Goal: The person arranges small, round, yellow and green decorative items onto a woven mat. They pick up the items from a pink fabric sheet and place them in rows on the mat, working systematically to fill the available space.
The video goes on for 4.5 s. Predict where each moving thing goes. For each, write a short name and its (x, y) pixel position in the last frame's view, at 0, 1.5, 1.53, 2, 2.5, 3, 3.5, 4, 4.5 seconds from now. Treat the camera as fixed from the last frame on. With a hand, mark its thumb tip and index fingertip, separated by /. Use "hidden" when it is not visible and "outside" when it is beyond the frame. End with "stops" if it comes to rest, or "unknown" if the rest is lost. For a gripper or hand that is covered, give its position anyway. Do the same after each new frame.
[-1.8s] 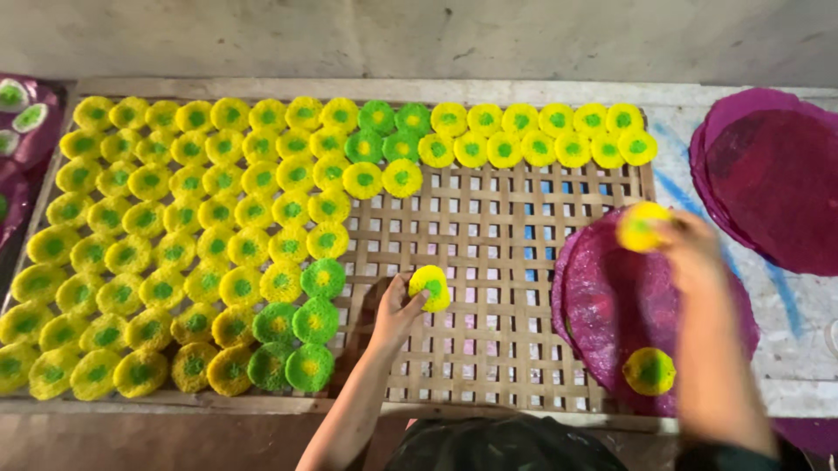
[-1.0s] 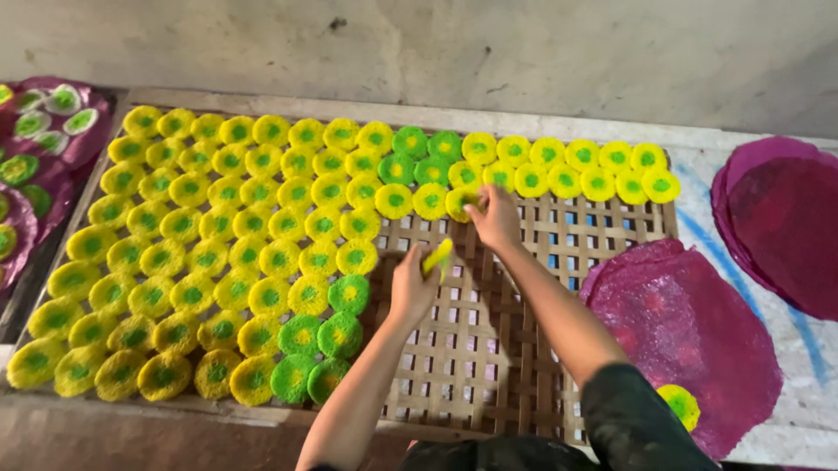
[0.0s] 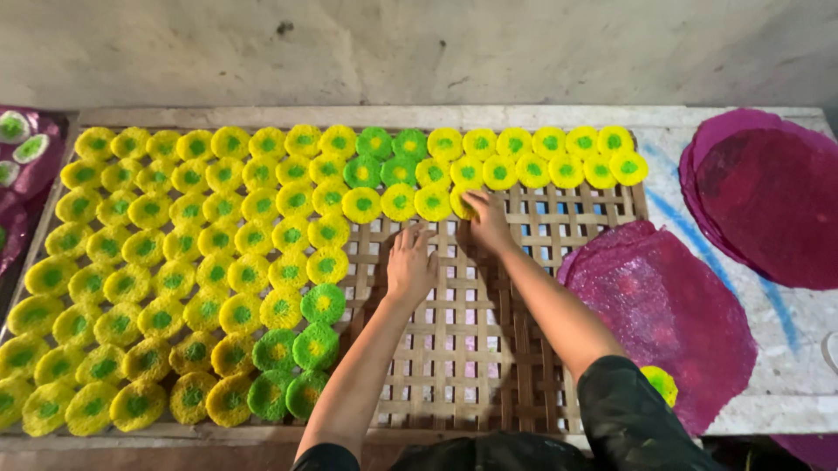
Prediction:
yellow disc with green center: (659, 385) (665, 404) (666, 403) (580, 267) (488, 203) (479, 209) stops
round magenta sheet: (657, 323) (657, 323) (657, 323) (657, 323) (657, 323) (632, 341) (640, 332) outside (795, 220)
round magenta sheet: hidden hidden hidden hidden hidden hidden hidden (685, 346) (639, 357)
green disc with yellow center: hidden hidden hidden hidden hidden hidden hidden (704, 278) (660, 285)
green disc with yellow center: hidden hidden hidden hidden hidden hidden hidden (660, 312) (623, 323)
green disc with yellow center: hidden hidden hidden hidden hidden hidden hidden (735, 320) (697, 318)
green disc with yellow center: hidden hidden hidden hidden hidden hidden hidden (691, 361) (653, 371)
green disc with yellow center: hidden hidden hidden hidden hidden hidden hidden (628, 351) (600, 374)
green disc with yellow center: hidden hidden hidden hidden hidden hidden hidden (738, 365) (701, 365)
green disc with yellow center: hidden hidden hidden hidden hidden hidden hidden (663, 396) (633, 415)
green disc with yellow center: hidden hidden hidden hidden hidden hidden hidden (718, 404) (684, 413)
left hand: (434, 257)/(432, 233) (636, 425)/(643, 409) (635, 424)/(643, 409) (609, 418)/(614, 406) (508, 379)/(512, 371) (554, 358)/(557, 349) (609, 332)/(592, 303) (602, 339)/(586, 310) (572, 364)/(559, 341)
right hand: (478, 214)/(464, 193) (673, 423)/(684, 411) (677, 422)/(687, 411) (603, 269)/(602, 252) (500, 206)/(505, 191) (665, 274)/(683, 260) (766, 293)/(772, 292) outside (780, 290)/(798, 276)

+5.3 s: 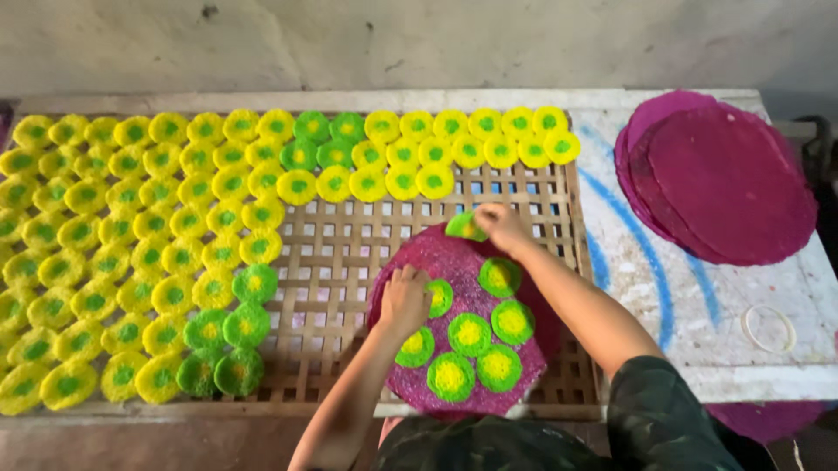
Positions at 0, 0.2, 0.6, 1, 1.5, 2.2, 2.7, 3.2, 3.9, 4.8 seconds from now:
green disc with yellow center: (466, 226) (477, 186) (461, 181) stops
green disc with yellow center: (437, 298) (431, 300) (413, 258) (499, 213) (494, 184) (494, 175) stops
green disc with yellow center: (499, 276) (499, 276) (499, 276) (499, 276) (502, 282) (547, 226) (524, 178) stops
green disc with yellow center: (469, 335) (469, 335) (469, 335) (469, 335) (469, 335) (469, 335) (468, 335) (523, 253) (546, 167) (552, 170)
green disc with yellow center: (414, 345) (414, 345) (414, 345) (414, 345) (414, 345) (414, 345) (414, 345) (414, 345) (410, 335) (335, 246)
left hand: (429, 295)/(426, 281) (423, 297)/(420, 286) (409, 249)/(407, 245) (496, 235)/(490, 217) (490, 279)/(486, 262) (519, 291)/(518, 274) (463, 332)/(459, 316) (534, 271)/(521, 255) (407, 328)/(405, 309) (285, 290)/(274, 277)
right hand: (477, 217)/(478, 213) (485, 175)/(483, 173) (468, 177)/(476, 166) (506, 203)/(501, 199) (499, 179)/(506, 163) (560, 218)/(557, 203) (535, 170)/(543, 151) (539, 249)/(529, 243) (555, 168)/(567, 147) (340, 223)/(326, 234)

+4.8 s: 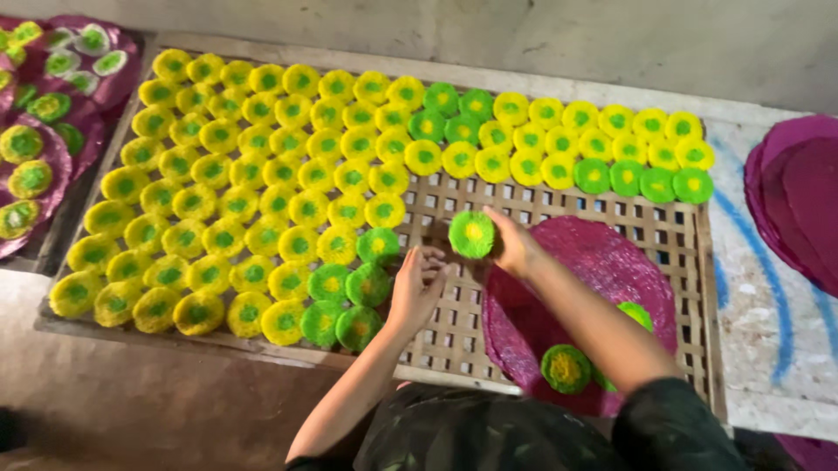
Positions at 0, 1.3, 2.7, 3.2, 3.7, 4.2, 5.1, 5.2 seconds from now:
green disc with yellow center: (471, 234) (409, 196) stops
green disc with yellow center: (632, 318) (633, 331) (409, 225) stops
green disc with yellow center: (566, 368) (569, 377) (366, 265) (410, 254) (406, 255) stops
green disc with yellow center: (605, 377) (605, 377) (605, 377) (605, 377) (605, 377) (605, 377) (460, 309) (424, 298)
left hand: (448, 273)/(438, 258) (579, 365)/(590, 341) (364, 272)/(352, 264) (409, 264)/(394, 246) (390, 280)/(390, 265) (511, 353)/(520, 339) (437, 320)/(435, 303) (405, 313)/(399, 298)
right hand: (487, 213)/(467, 221) (627, 330)/(642, 317) (411, 224)/(413, 206) (418, 236)/(411, 234) (407, 258)/(408, 237) (546, 335)/(561, 320) (465, 316)/(467, 296) (428, 306)/(432, 283)

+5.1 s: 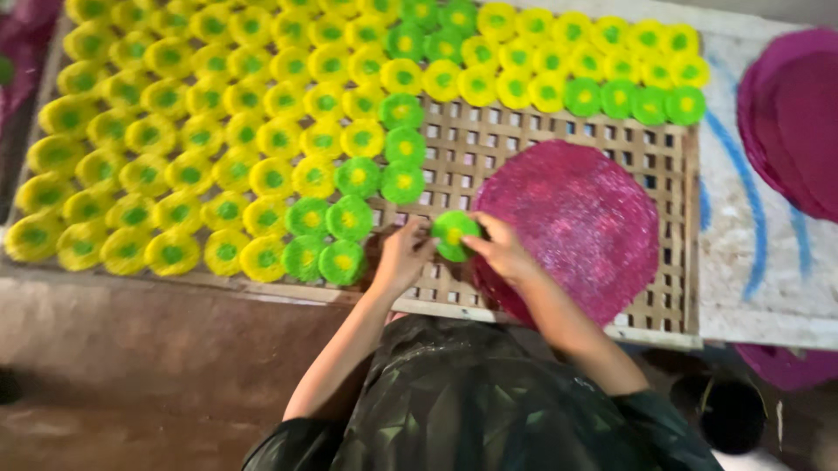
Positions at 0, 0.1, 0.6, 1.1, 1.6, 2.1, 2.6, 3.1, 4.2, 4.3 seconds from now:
round magenta sheet: (564, 235) (564, 235) (564, 235) (539, 245) (559, 236) (789, 163) (759, 178) stops
green disc with yellow center: (454, 235) (416, 226) (382, 216) (384, 225) stops
green disc with yellow center: hidden hidden hidden hidden hidden (595, 200) (604, 212) (436, 251) (380, 261) (380, 261)
left hand: (436, 242)/(433, 226) (402, 236)/(395, 222) (366, 224)/(362, 214) (464, 256)/(466, 240) (508, 244)/(500, 222) (563, 221)/(560, 197) (604, 228)/(598, 211) (385, 269)/(375, 253) (344, 261)/(337, 249) (345, 268)/(339, 255)
right hand: (465, 237)/(465, 218) (426, 229)/(429, 206) (404, 213)/(414, 188) (626, 249)/(641, 250) (677, 240)/(682, 240) outside (619, 221)/(611, 216) (443, 255)/(437, 236) (503, 243)/(507, 219) (502, 243)/(507, 220)

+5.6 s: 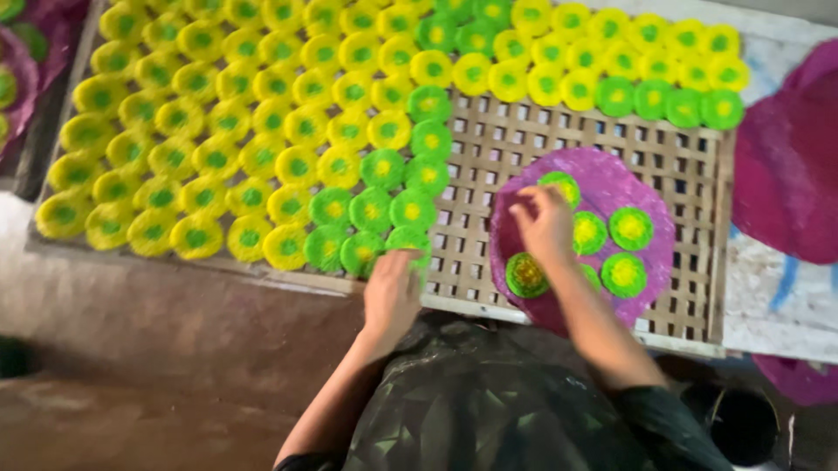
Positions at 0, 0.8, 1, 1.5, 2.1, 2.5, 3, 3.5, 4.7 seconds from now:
green disc with yellow center: (559, 191) (550, 177) (589, 158) (458, 101) (451, 99) stops
green disc with yellow center: (630, 228) (630, 228) (630, 228) (630, 228) (616, 213) (567, 213) (609, 189) (485, 102) (480, 111)
green disc with yellow center: (585, 233) (585, 233) (585, 233) (585, 233) (585, 233) (533, 248) (542, 271) (449, 216) (521, 112)
left hand: (418, 274)/(422, 254) (496, 244)/(505, 226) (494, 245)/(504, 228) (487, 247)/(497, 223) (493, 270)/(501, 257) (528, 266)/(525, 247) (543, 274)/(544, 257) (449, 208)/(449, 194) (509, 229)/(516, 212)
right hand: (509, 212)/(520, 197) (555, 191)/(559, 182) (605, 139)/(597, 138) (462, 100)/(470, 83) (595, 217)/(622, 216) (552, 222)/(573, 213) (624, 177)/(620, 171) (488, 96)/(500, 80) (545, 130)/(569, 99)

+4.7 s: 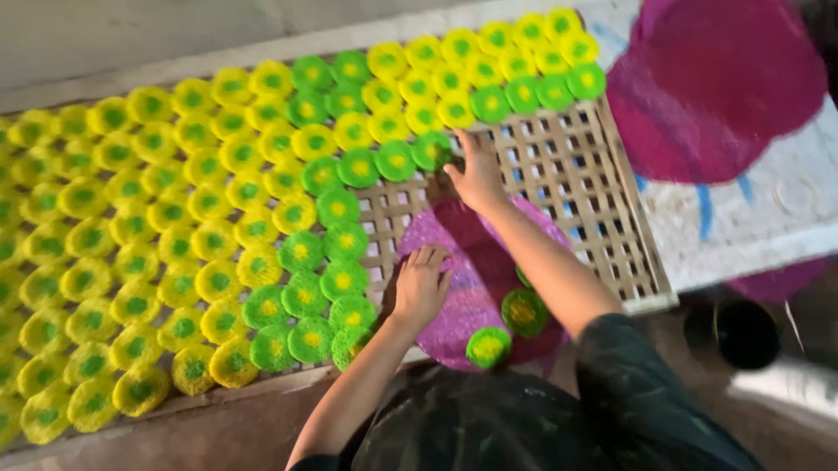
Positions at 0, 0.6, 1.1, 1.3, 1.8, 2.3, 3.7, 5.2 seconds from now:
round light purple sheet: (484, 285) (484, 285) (484, 285) (484, 285) (484, 285) (484, 285) (484, 285) (553, 255)
green disc with yellow center: (526, 273) (556, 269) (510, 171) (453, 151) stops
green disc with yellow center: (524, 311) (524, 311) (525, 314) (513, 311) (520, 317) (566, 245) (497, 143) (497, 143)
green disc with yellow center: (488, 347) (488, 347) (488, 347) (488, 347) (488, 347) (488, 347) (477, 316) (579, 131)
left hand: (451, 275)/(451, 258) (533, 319)/(536, 301) (506, 306)/(509, 289) (507, 314)/(507, 287) (515, 318)/(511, 297) (482, 283)/(477, 253) (451, 269)/(435, 231) (496, 225)/(479, 210)
right hand: (450, 173)/(459, 141) (553, 292)/(551, 280) (514, 169)/(515, 156) (459, 149)/(461, 129) (514, 240)/(530, 237) (565, 249)/(567, 222) (484, 331)/(488, 311) (571, 213)/(578, 199)

